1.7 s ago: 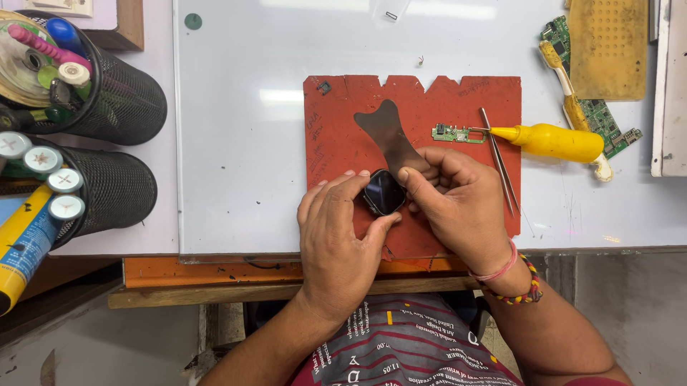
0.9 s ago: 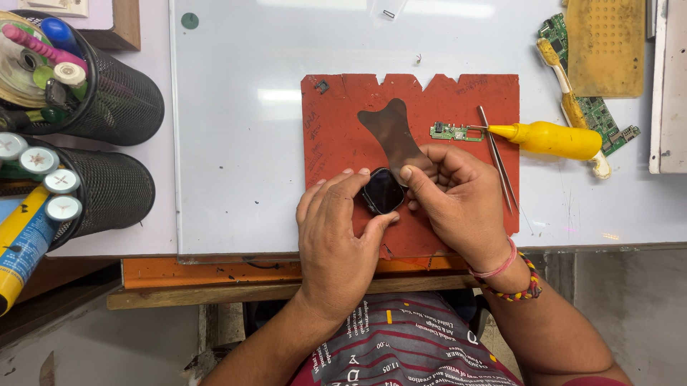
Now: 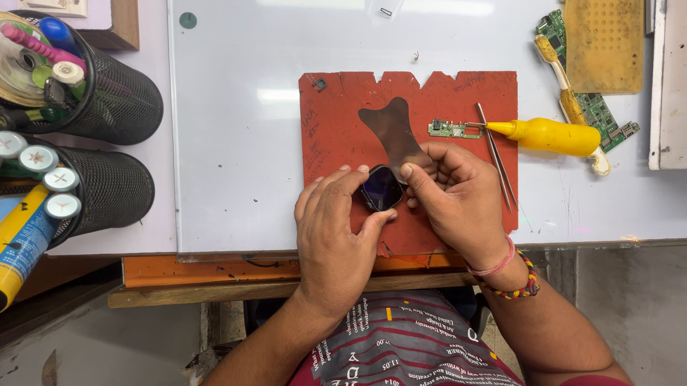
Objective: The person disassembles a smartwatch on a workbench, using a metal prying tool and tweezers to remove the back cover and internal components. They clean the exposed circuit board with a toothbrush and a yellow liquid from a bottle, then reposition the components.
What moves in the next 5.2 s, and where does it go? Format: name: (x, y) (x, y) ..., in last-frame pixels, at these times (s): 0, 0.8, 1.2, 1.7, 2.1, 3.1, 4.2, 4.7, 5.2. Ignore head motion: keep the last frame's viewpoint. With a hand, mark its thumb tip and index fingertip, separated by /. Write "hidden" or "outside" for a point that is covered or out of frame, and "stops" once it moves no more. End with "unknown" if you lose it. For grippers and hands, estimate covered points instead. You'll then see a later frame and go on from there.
flat metal prying tool: (396, 137) (372, 150) (393, 142) (400, 136) (402, 128) (387, 139) (401, 121) stops
black smartwatch body: (381, 190) (374, 193) (386, 188) (390, 185) (391, 182) (395, 178) (395, 174) (393, 180) (393, 180)
black smartwatch screen cover: (381, 188) (374, 191) (386, 186) (390, 183) (391, 180) (395, 176) (395, 172) (393, 178) (393, 178)
left hand: (394, 216)/(366, 173) (385, 217)/(359, 188) (394, 213)/(370, 190) (398, 210)/(374, 189) (401, 208)/(376, 181) (407, 201)/(378, 192) (410, 199)/(379, 185) (406, 207)/(378, 185) (405, 206)/(378, 192)
right hand: (409, 170)/(410, 153) (392, 175)/(394, 161) (409, 169)/(408, 152) (413, 166)/(413, 151) (414, 161)/(415, 141) (411, 161)/(412, 146) (418, 154)/(420, 139) (416, 159)/(412, 151) (416, 160)/(413, 153)

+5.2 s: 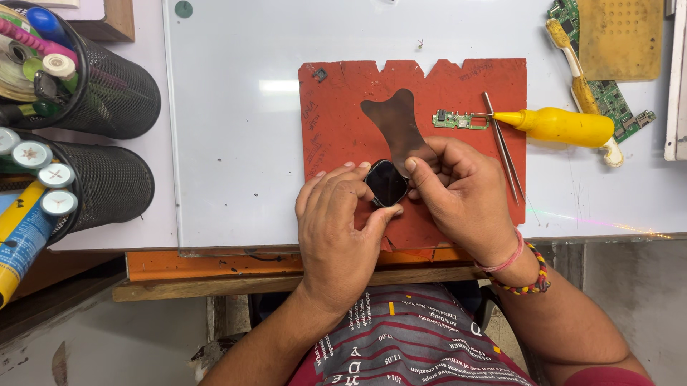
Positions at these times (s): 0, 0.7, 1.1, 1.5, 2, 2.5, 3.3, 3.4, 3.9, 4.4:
flat metal prying tool: (398, 129) (400, 132) (407, 135) (380, 150) (377, 150) (388, 138) (397, 136) stops

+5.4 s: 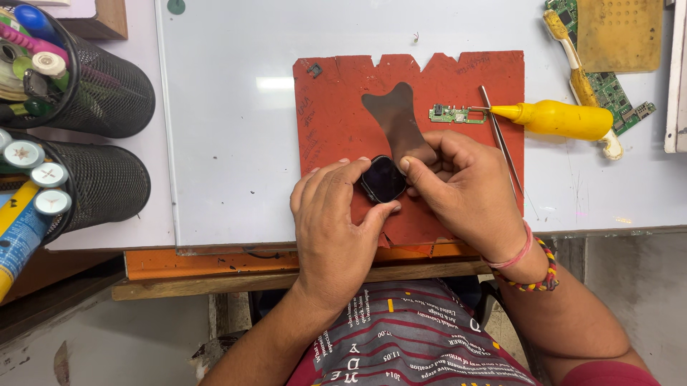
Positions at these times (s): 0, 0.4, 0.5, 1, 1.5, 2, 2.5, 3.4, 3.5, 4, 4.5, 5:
flat metal prying tool: (398, 125) (398, 130) (400, 131) (407, 136) (383, 150) (389, 160) (381, 137) (386, 141) (385, 140) (368, 154) stops
black smartwatch body: (382, 181) (376, 185) (373, 185) (377, 183) (381, 182) (381, 182) (372, 186) (368, 192) (370, 192) (354, 200) (344, 199) (346, 197)
black smartwatch screen cover: (383, 179) (377, 182) (375, 183) (378, 181) (382, 180) (381, 180) (373, 184) (369, 190) (371, 191) (358, 201) (350, 201) (351, 200)
left hand: (397, 207)/(367, 162) (393, 210)/(362, 165) (390, 210)/(360, 166) (393, 210)/(358, 162) (396, 207)/(365, 170) (393, 205)/(366, 186) (385, 211)/(356, 191) (384, 214)/(358, 163) (384, 216)/(364, 165) (373, 222)/(357, 182) (368, 223)/(354, 184) (371, 220)/(352, 189)
right hand: (407, 164)/(406, 151) (404, 167)/(401, 154) (405, 167)/(400, 154) (411, 169)/(408, 159) (403, 180)/(403, 165) (397, 176)/(399, 161) (393, 168)/(390, 158) (394, 173)/(387, 157) (394, 174)/(386, 157) (380, 189)/(373, 173) (376, 186)/(369, 173) (379, 188)/(371, 168)

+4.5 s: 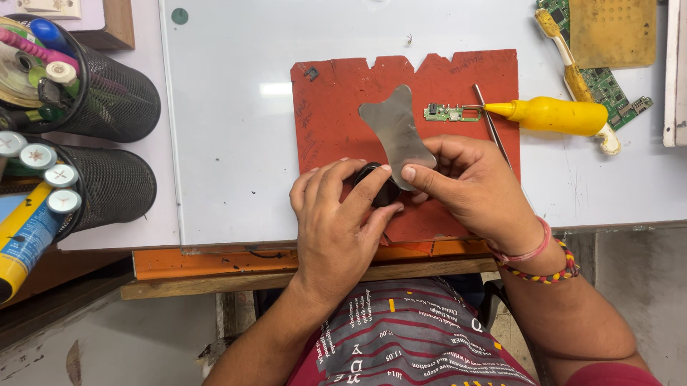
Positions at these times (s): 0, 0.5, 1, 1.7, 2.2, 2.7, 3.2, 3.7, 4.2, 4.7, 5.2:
flat metal prying tool: (397, 135) (407, 132) (440, 114) (598, 40) stops
black smartwatch body: (376, 184) (381, 180) (397, 179) (436, 162) (430, 161) (445, 164) (456, 154) (500, 145) stops
black smartwatch screen cover: (380, 188) (382, 186) (391, 187) (411, 178) (403, 176) (411, 179) (409, 177) (407, 178) (420, 175) (404, 182) (420, 180)
metal tweezers: (494, 137) (494, 137) (494, 137) (494, 137) (494, 137) (494, 137) (494, 137) (494, 137) (494, 137) (494, 137) (596, 129)
left hand: (400, 212)/(385, 168) (403, 209)/(384, 174) (417, 207)/(388, 174) (432, 194)/(406, 162) (416, 191)/(392, 162) (425, 198)/(405, 160) (430, 202)/(405, 150) (429, 205)/(411, 143) (445, 199)/(427, 134) (429, 211)/(409, 141) (433, 207)/(407, 122)
right hand: (409, 171)/(399, 158) (413, 173)/(402, 152) (442, 150)/(450, 116) (433, 221)/(433, 175) (427, 214)/(416, 169) (442, 197)/(426, 162) (443, 186)/(436, 148) (488, 199)/(481, 169) outside (628, 180)/(649, 139) (612, 169)/(620, 141)

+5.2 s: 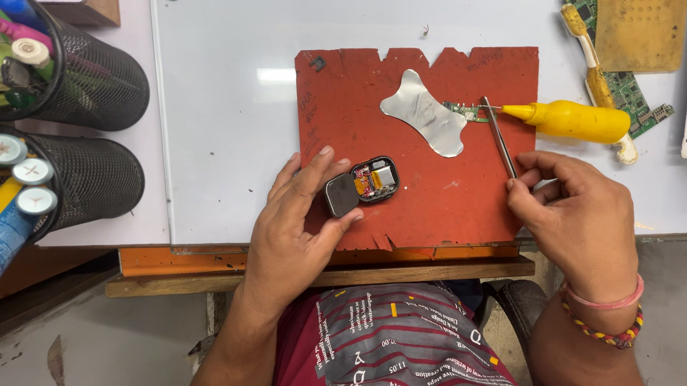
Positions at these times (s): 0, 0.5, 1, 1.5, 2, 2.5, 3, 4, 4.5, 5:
black smartwatch screen cover: (342, 194) (344, 193) (346, 198) (350, 201) (357, 205) (357, 203) stops
metal tweezers: (505, 150) (506, 155) (534, 213) (427, 249) (420, 251) (411, 247) (411, 246) (411, 244) stops
left hand: (357, 215)/(328, 147) (362, 215)/(346, 166) (365, 217)/(346, 169) (370, 219)/(350, 170) (378, 224)/(358, 174) (378, 224)/(358, 172) (378, 222)/(359, 170) stops
right hand: (514, 185)/(522, 162) (508, 186)/(513, 170) (536, 222)/(533, 194) (399, 227)/(426, 236) (394, 228)/(416, 238) (392, 229)/(408, 243) (390, 234)/(401, 249) (391, 223)/(403, 241) (388, 232)/(402, 241) (391, 222)/(408, 239)

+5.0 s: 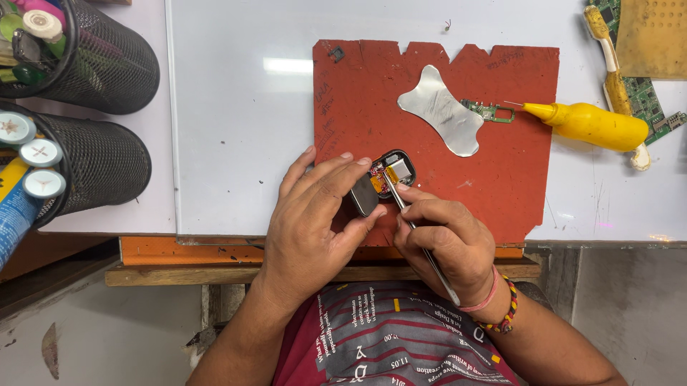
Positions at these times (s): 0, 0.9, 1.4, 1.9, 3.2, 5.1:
black smartwatch screen cover: (363, 195) (357, 192) (348, 187) (344, 188) (342, 184) (331, 147)
metal tweezers: (420, 237) (472, 232) (505, 230) (491, 219) (426, 170) (442, 155)
left hand: (383, 215)/(366, 162) (376, 211)/(360, 158) (368, 207)/(350, 157) (364, 206)/(348, 161) (355, 207)/(343, 155) unknown
right hand: (396, 219)/(413, 237) outside (538, 223)/(477, 217) (464, 226)/(467, 205) (384, 202)/(409, 176) (390, 192)/(422, 176)

